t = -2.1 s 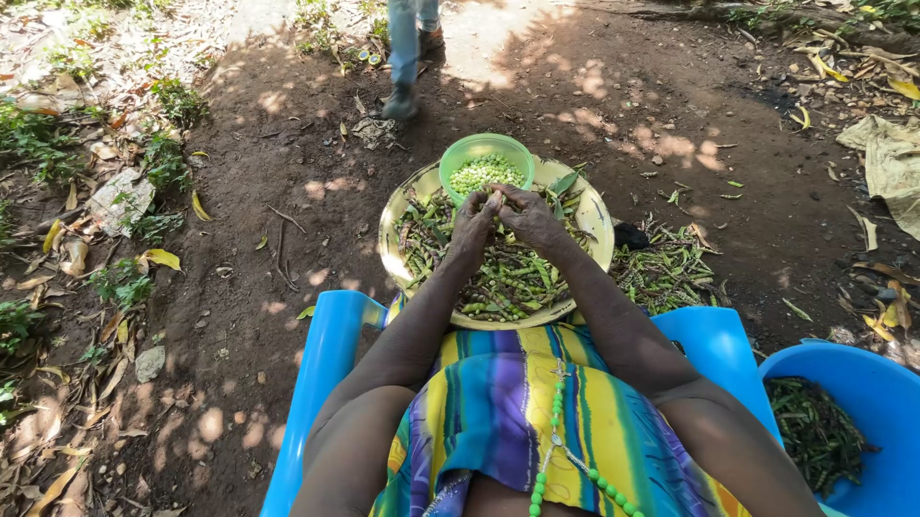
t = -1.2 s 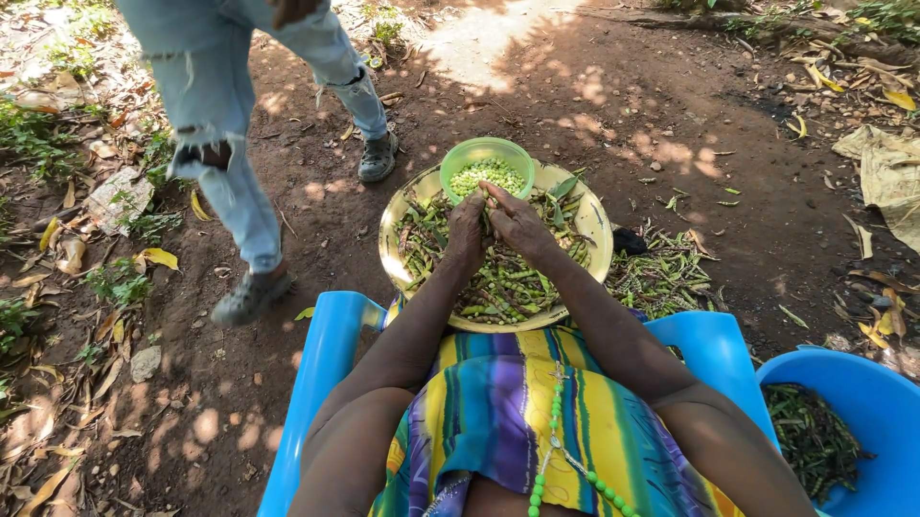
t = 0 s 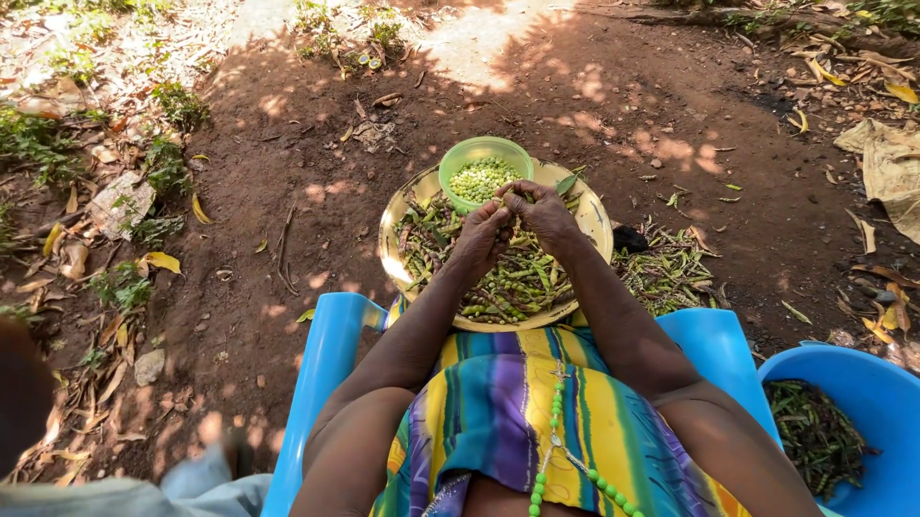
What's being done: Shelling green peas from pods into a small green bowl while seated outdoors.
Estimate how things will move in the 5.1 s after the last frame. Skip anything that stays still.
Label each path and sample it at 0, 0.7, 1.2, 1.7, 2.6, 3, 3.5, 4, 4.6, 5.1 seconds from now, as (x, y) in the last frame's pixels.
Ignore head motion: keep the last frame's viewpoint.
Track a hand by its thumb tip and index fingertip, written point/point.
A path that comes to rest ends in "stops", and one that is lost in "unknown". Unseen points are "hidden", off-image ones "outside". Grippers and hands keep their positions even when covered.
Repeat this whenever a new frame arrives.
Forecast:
green pea pod: (506, 201) (534, 185) hidden hidden hidden hidden hidden hidden hidden hidden
green pea pod: hidden hidden hidden (520, 214) (546, 169) (520, 192) (514, 202) (503, 203) (500, 211) (488, 205)
left hand: (507, 207)/(515, 202) (493, 193)/(504, 215) (516, 214)/(511, 234) (498, 204)/(502, 219) (495, 200)/(503, 206) (505, 207)/(511, 216) (508, 209)/(512, 220) (491, 204)/(493, 214) (494, 196)/(501, 200) (477, 191)/(490, 191)
right hand: (504, 196)/(496, 198) (522, 189)/(524, 178) (515, 214)/(516, 224) (519, 224)/(524, 211) (535, 173)/(529, 180) (513, 188)/(511, 188) (513, 187)/(505, 199) (507, 198)/(499, 193) (513, 204)/(495, 184) (485, 212)/(479, 183)

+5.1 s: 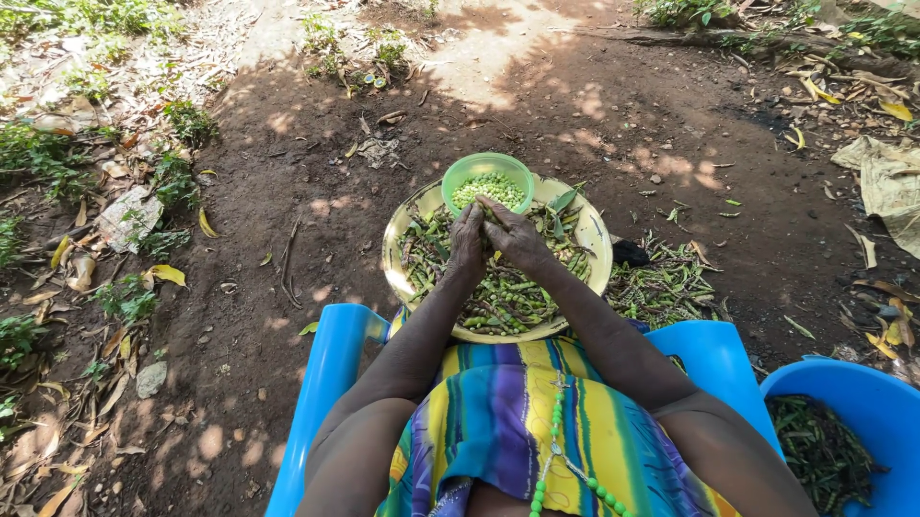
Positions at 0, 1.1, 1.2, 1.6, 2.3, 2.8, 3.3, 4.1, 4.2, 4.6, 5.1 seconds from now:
green pea pod: (487, 217) (561, 182) (556, 187) hidden hidden hidden hidden hidden hidden hidden hidden
green pea pod: hidden hidden hidden hidden hidden hidden (535, 211) (524, 221) (522, 223) (516, 224) (510, 223)
left hand: (476, 203)/(490, 203) (500, 223)/(503, 231) (485, 208)/(491, 223) (468, 202)/(486, 215) (509, 225)/(510, 238) (502, 218)/(510, 235) (522, 227)/(528, 231) (507, 227)/(511, 229) (507, 234)/(511, 233) (503, 230)/(505, 231) (499, 230)/(508, 217)
right hand: (484, 223)/(478, 195) (549, 180)/(546, 187) (538, 189)/(542, 195) (505, 239)/(505, 230) (543, 213)/(540, 213) (599, 191)/(599, 194) (529, 220)/(527, 216) (515, 238)/(511, 229) (516, 238)/(511, 229) (514, 243)/(509, 234) (503, 233)/(500, 222)

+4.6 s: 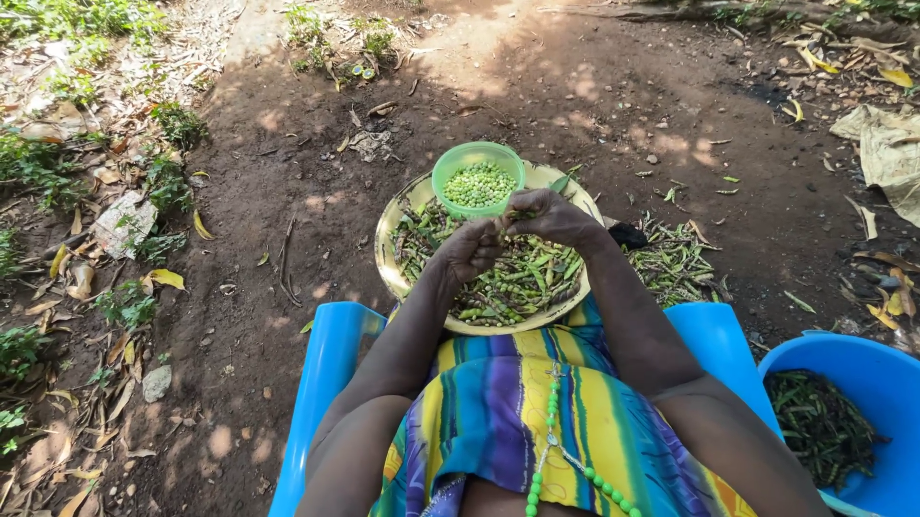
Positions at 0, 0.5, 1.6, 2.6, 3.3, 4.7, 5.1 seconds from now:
green pea pod: hidden hidden hidden (501, 220) (506, 208) (484, 207) (482, 212)
left hand: (496, 223)/(499, 224) (493, 223)/(501, 210) (484, 210)/(491, 219) (485, 210)/(494, 222) (504, 218)/(511, 221) (479, 199)/(492, 205) (477, 208)/(491, 212)
right hand: (507, 235)/(502, 227) (496, 227)/(493, 215) (618, 174)/(627, 160) (511, 230)/(508, 227) (501, 197)/(498, 207) (490, 213)/(474, 190) (478, 228)/(473, 192)

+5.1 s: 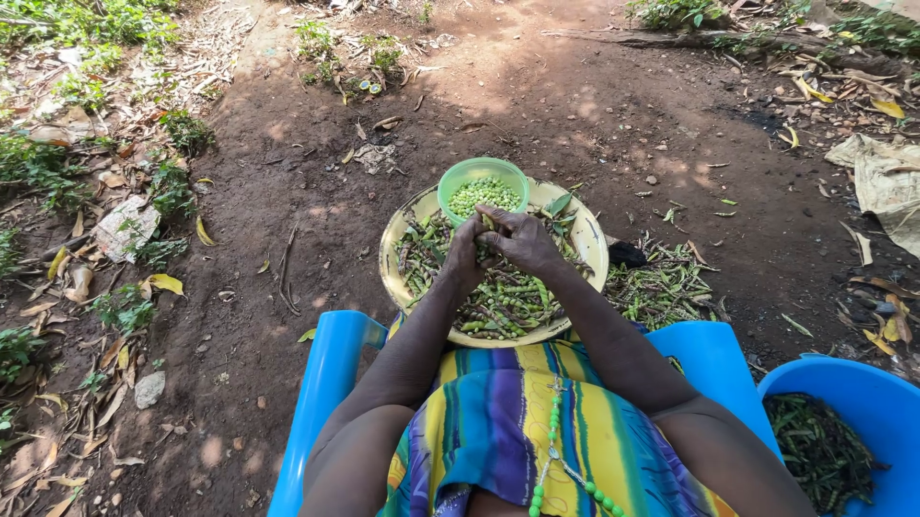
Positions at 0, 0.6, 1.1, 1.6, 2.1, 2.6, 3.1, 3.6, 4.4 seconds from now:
green pea pod: (486, 221) (502, 224) (529, 208) hidden hidden hidden hidden hidden hidden
green pea pod: hidden hidden hidden (520, 232) (517, 221) (510, 210) (509, 217) (503, 213) (499, 223)
left hand: (481, 218)/(494, 221) (498, 226)/(507, 219) (494, 224)/(502, 229) (486, 214)/(503, 231) (505, 232)/(512, 228) (501, 222)/(507, 234) (506, 228)/(513, 229) (498, 223)/(500, 227) (493, 213)/(501, 219)
right hand: (481, 237)/(477, 202) (499, 218)/(492, 221) (530, 196)/(525, 203) (531, 242)/(516, 229) (525, 223)/(520, 221) (506, 213)/(502, 215) (508, 204)/(505, 215) (495, 214)/(495, 216) (506, 222)/(488, 201)

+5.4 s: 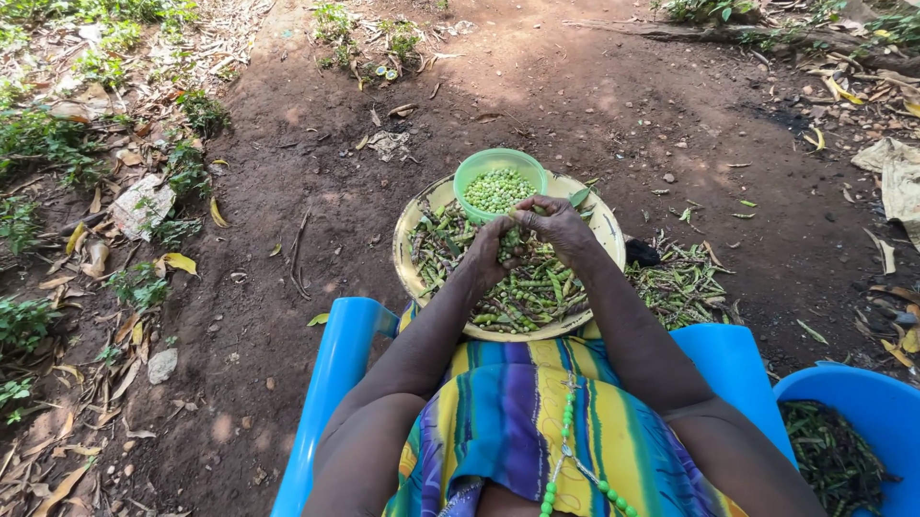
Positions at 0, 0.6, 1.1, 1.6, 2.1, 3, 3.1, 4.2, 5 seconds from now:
right hand: (517, 214)/(513, 213) (524, 207)/(523, 210) (533, 222)/(532, 221) (525, 228)/(520, 218) (528, 230)/(512, 217) (520, 212)/(516, 214) (522, 209)/(519, 212) (530, 200)/(528, 206) (511, 215)/(512, 206)

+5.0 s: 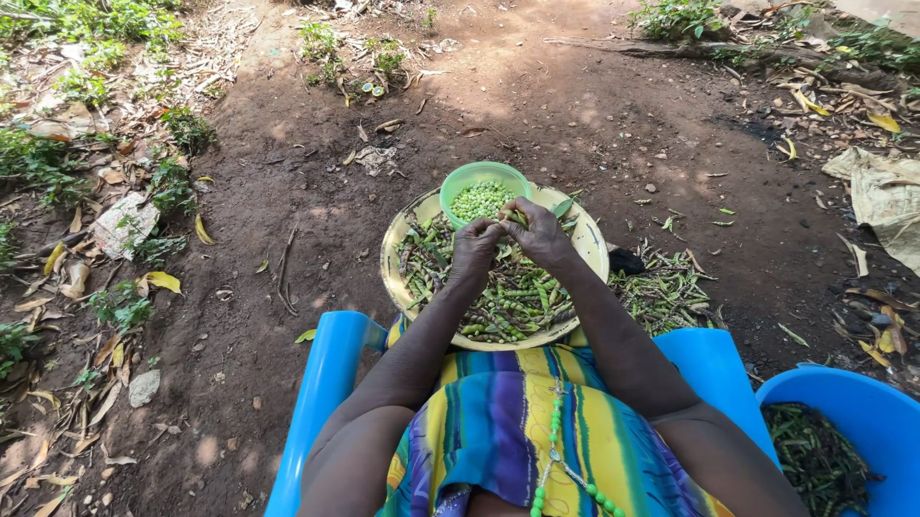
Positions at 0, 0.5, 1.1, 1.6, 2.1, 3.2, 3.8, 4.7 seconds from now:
right hand: (498, 223)/(498, 215) (497, 219)/(491, 211) (497, 213)/(492, 209) (497, 220)/(494, 226) (507, 217)/(506, 222) (518, 243)/(511, 238) (515, 222)/(516, 226) (512, 215)/(506, 224)

